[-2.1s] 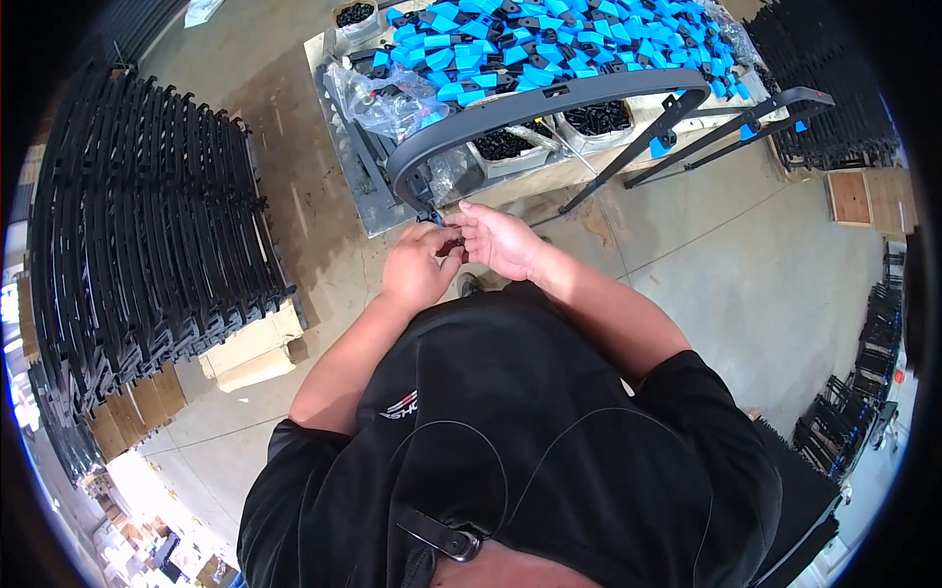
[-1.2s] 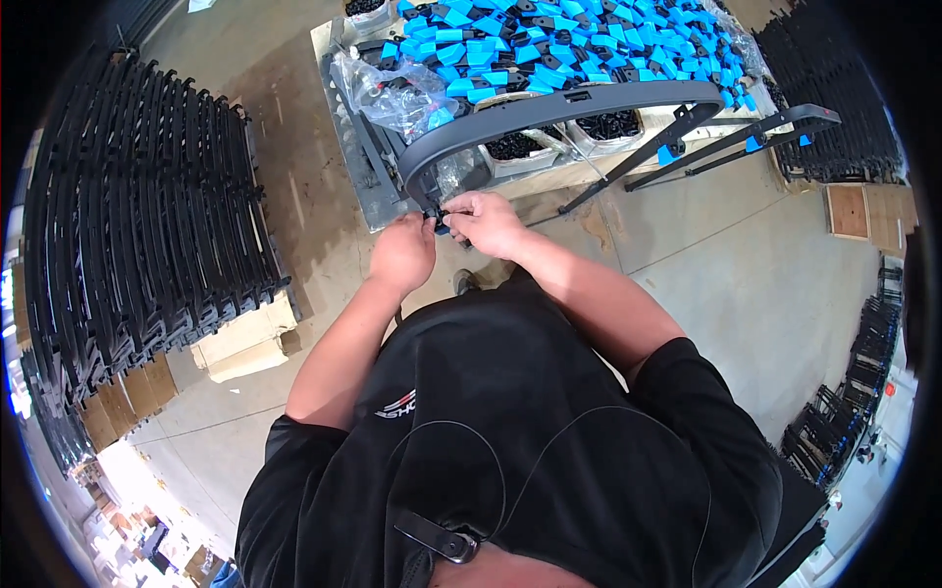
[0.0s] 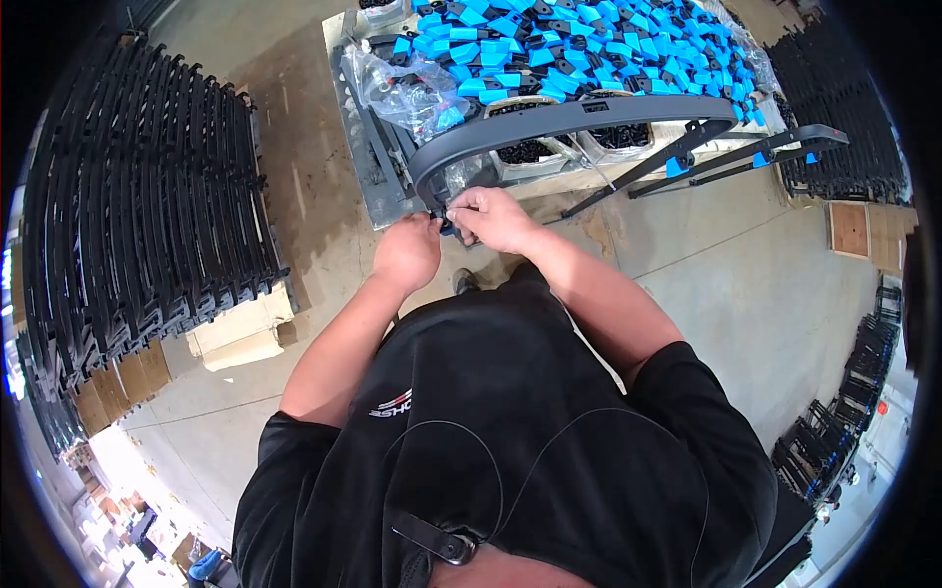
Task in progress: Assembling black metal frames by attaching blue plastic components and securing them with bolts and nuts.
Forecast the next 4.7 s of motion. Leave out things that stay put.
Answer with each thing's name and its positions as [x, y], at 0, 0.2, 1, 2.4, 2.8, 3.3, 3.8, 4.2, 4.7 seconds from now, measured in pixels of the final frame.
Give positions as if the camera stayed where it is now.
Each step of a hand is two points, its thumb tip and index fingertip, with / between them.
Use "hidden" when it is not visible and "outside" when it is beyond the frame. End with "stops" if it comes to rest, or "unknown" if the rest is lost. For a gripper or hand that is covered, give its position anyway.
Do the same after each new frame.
yellow and black T-handle hex key: [579, 144] [579, 144] [579, 144] hidden [478, 233] [389, 261] [396, 234] [402, 233] [404, 225]
silver ratchet wrench: hidden hidden hidden [553, 159] [503, 231] [571, 216] [585, 249] [568, 277] [515, 253]
left hand: [436, 221]/[424, 232] [436, 223]/[426, 231] [435, 223]/[424, 231] [439, 229]/[425, 240] [490, 236]/[486, 215] [392, 253]/[384, 247] [403, 224]/[394, 227] [411, 223]/[404, 223] [419, 222]/[413, 215]
right hand: [452, 215]/[453, 220] [447, 206]/[455, 226] [445, 205]/[448, 217] [542, 170]/[553, 155] [506, 251]/[506, 251] [559, 231]/[560, 230] [572, 261]/[579, 259] [554, 291]/[566, 288] [509, 267]/[514, 262]

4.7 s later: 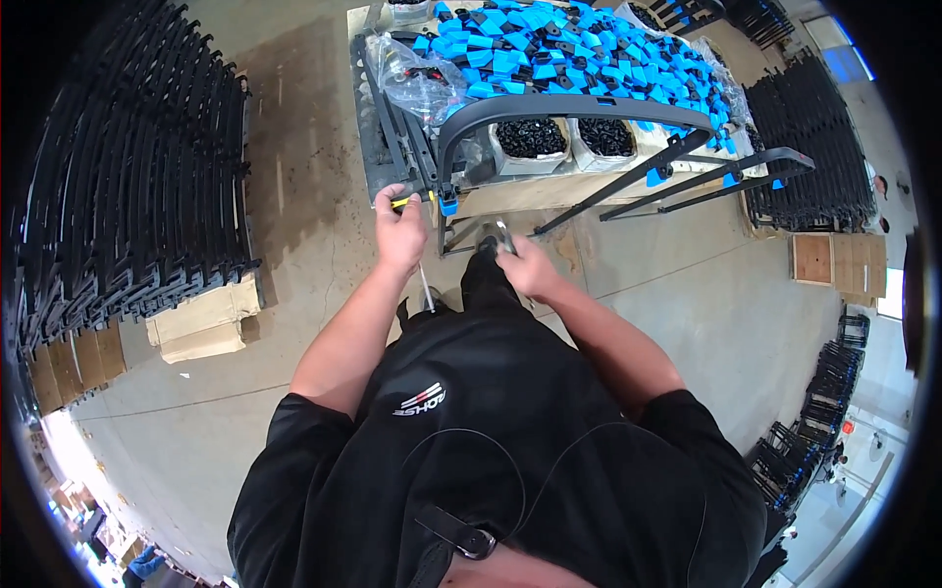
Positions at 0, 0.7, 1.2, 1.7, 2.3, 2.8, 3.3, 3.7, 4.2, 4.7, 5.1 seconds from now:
silver ratchet wrench: [506, 240] [457, 207] [465, 251] [462, 246] [461, 254] [456, 217] [463, 253] [463, 242] [462, 228] stops
left hand: [419, 200]/[413, 194] [419, 196]/[414, 200] [417, 194]/[413, 199] [417, 198]/[415, 203] [415, 198]/[411, 202] [418, 194]/[414, 198] [414, 197]/[409, 202] [412, 195]/[407, 201] [417, 194]/[412, 199] [425, 230]/[420, 233] [429, 228]/[422, 233]
right hand: [500, 252]/[504, 250] [457, 230]/[462, 226] [443, 226]/[448, 234] [444, 224]/[444, 237] [455, 236]/[462, 236] [450, 234]/[458, 228] [449, 238]/[456, 252] [447, 234]/[458, 244] [448, 239]/[461, 240] [455, 253]/[469, 238] [449, 248]/[464, 236]

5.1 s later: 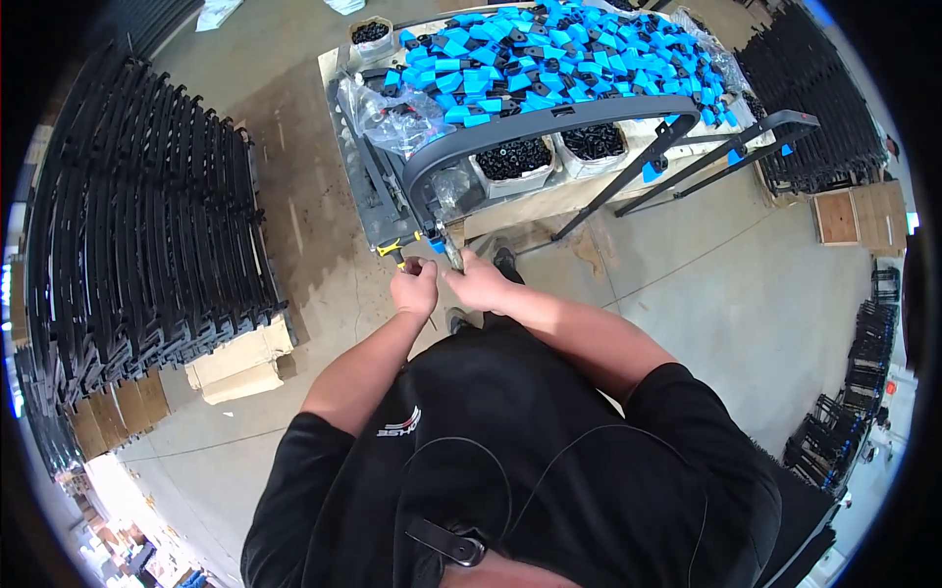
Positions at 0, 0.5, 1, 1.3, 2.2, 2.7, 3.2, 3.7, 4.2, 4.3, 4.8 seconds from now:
yellow and black T-handle hex key: [395, 251] [370, 264] [612, 199] [666, 189] [661, 160] [655, 166] [652, 163] [657, 171] [663, 163] [664, 163] [675, 161]
silver ratchet wrench: [455, 256] [566, 253] [593, 191] [628, 179] [645, 205] [659, 194] [661, 204] [657, 171] [667, 207] [654, 186] [658, 179]
left hand: [430, 261]/[424, 266] [396, 254]/[392, 261] [614, 223]/[604, 220] [640, 183]/[636, 179] [658, 182]/[641, 177] [665, 172]/[661, 174] [668, 181]/[661, 180] [662, 164]/[667, 172] [676, 192]/[669, 197] [672, 200]/[663, 207] [668, 175]/[668, 185]
right hand: [450, 279]/[465, 264] [553, 258]/[552, 265] [601, 192]/[586, 207] [664, 191]/[646, 188] [667, 151]/[658, 158] [661, 154]/[653, 160] [661, 152]/[651, 157] [659, 155]/[652, 168] [659, 159]/[655, 168] [657, 161]/[659, 169] [665, 157]/[671, 167]

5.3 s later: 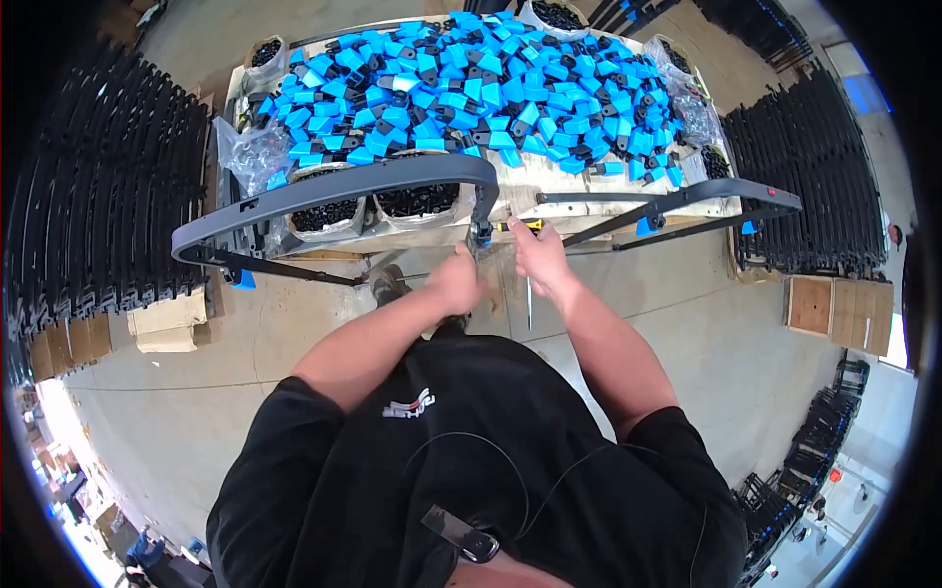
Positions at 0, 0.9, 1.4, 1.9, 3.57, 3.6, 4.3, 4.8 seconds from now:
yellow and black T-handle hex key: [527, 226] [521, 226] [522, 226] [518, 230] [361, 201] [352, 190] stops
silver ratchet wrench: [473, 247] [479, 245] [482, 268] [479, 260] [323, 247] stops
left hand: [477, 274]/[465, 273] [492, 244]/[496, 251] [487, 281]/[481, 270] [487, 279]/[466, 264] [295, 323]/[299, 318] [291, 327]/[295, 323] [261, 265]/[252, 265] [256, 265]/[247, 263]
right hand: [514, 223]/[524, 234] [511, 222]/[520, 234] [508, 220]/[519, 223] [499, 248]/[506, 249] [340, 235]/[353, 210] [338, 238]/[352, 212] [481, 232]/[504, 240] [478, 227]/[497, 219]

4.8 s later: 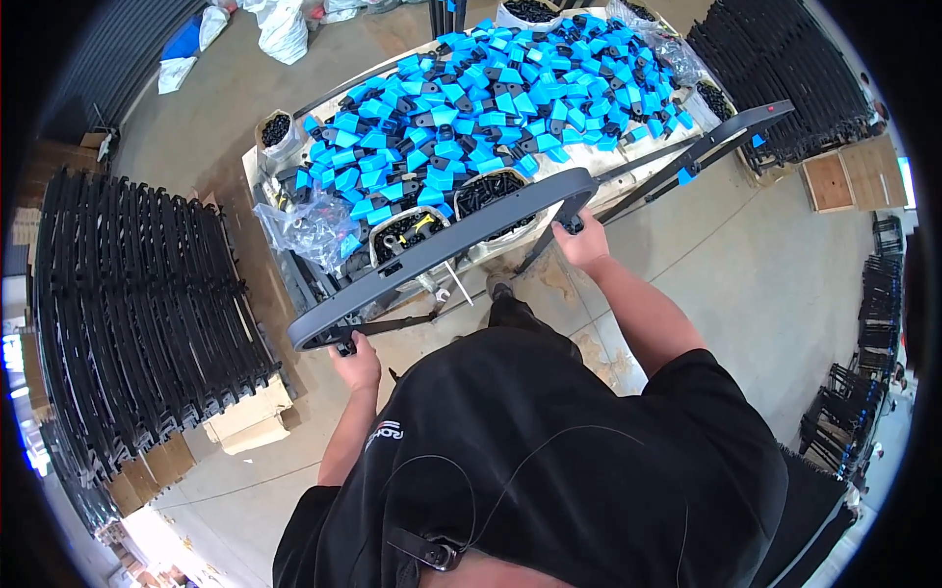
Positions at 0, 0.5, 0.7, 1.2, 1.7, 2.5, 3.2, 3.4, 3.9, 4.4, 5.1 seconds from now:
small red plastic insert: hidden hidden hidden hidden hidden hidden hidden hidden hidden [324, 232] [333, 269]
blue and black plastic lever: [344, 345] [358, 354] [360, 362] [351, 353] stops
blue and black plastic lever: [571, 223] [575, 246] [582, 251] [578, 233] [576, 234] [569, 230] hidden hidden hidden hidden hidden
left hand: [356, 331]/[343, 333] [361, 339]/[361, 344] [367, 340]/[366, 353] [365, 344]/[351, 345] [372, 343]/[359, 335] [371, 336]/[360, 327] [315, 336]/[307, 321] [304, 248]/[302, 234] [344, 239]/[333, 219] [336, 236]/[328, 228] [346, 278]/[352, 255]
right hand: [555, 224]/[566, 212] [558, 232]/[562, 233] [558, 237]/[574, 245] [562, 247]/[573, 235] [557, 253]/[567, 224] [583, 219]/[585, 196] [388, 188]/[392, 179] [394, 199]/[402, 186] [396, 204]/[403, 191] [392, 199]/[400, 187] [389, 187]/[401, 177]

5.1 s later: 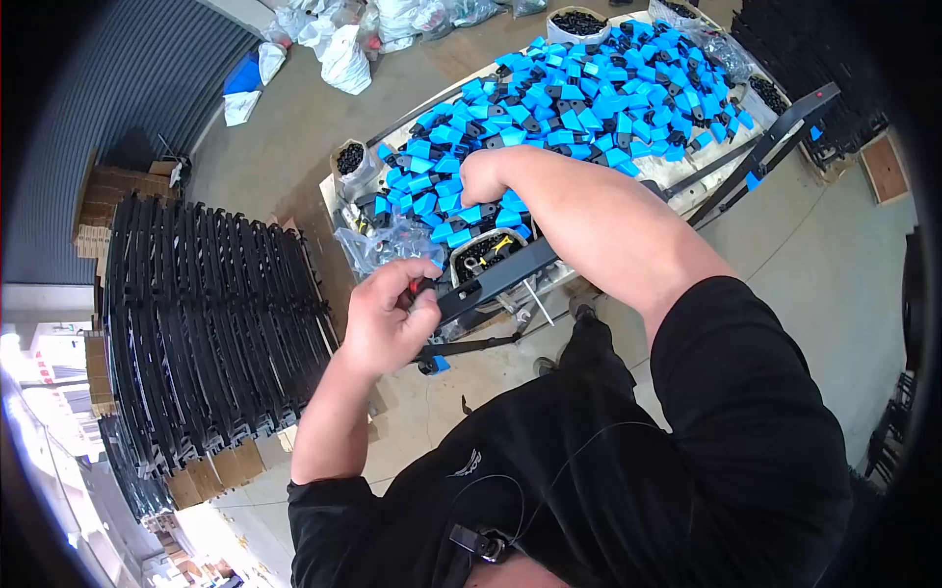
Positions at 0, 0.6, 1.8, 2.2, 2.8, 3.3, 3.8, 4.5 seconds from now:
black U-shaped metal frame: [471, 294] [471, 294] [471, 294] [488, 280] [551, 340] [659, 308] [835, 203] [822, 127]
small red plastic insert: [414, 288] [458, 288] [469, 285] [502, 304] [552, 332] [650, 304] [828, 198] [819, 122]
blue and black plastic lever: [434, 365] [434, 365] hidden hidden [458, 354] [504, 363] [718, 284] [738, 211]
blue and black plastic lever: hidden hidden hidden hidden hidden [749, 319] [829, 239] [831, 151]
left hand: [426, 297]/[431, 274] [464, 302]/[453, 286] [474, 307]/[461, 267] [483, 306]/[472, 268] [477, 368]/[457, 338] [577, 335]/[564, 334] [787, 233]/[780, 223] [800, 156]/[794, 153]
right hand: [466, 208]/[478, 198] [460, 202]/[474, 193] [454, 204]/[468, 194] [469, 195]/[475, 181] [554, 268]/[562, 254] [795, 230]/[789, 230] [870, 180]/[863, 181] [793, 351]/[789, 358]

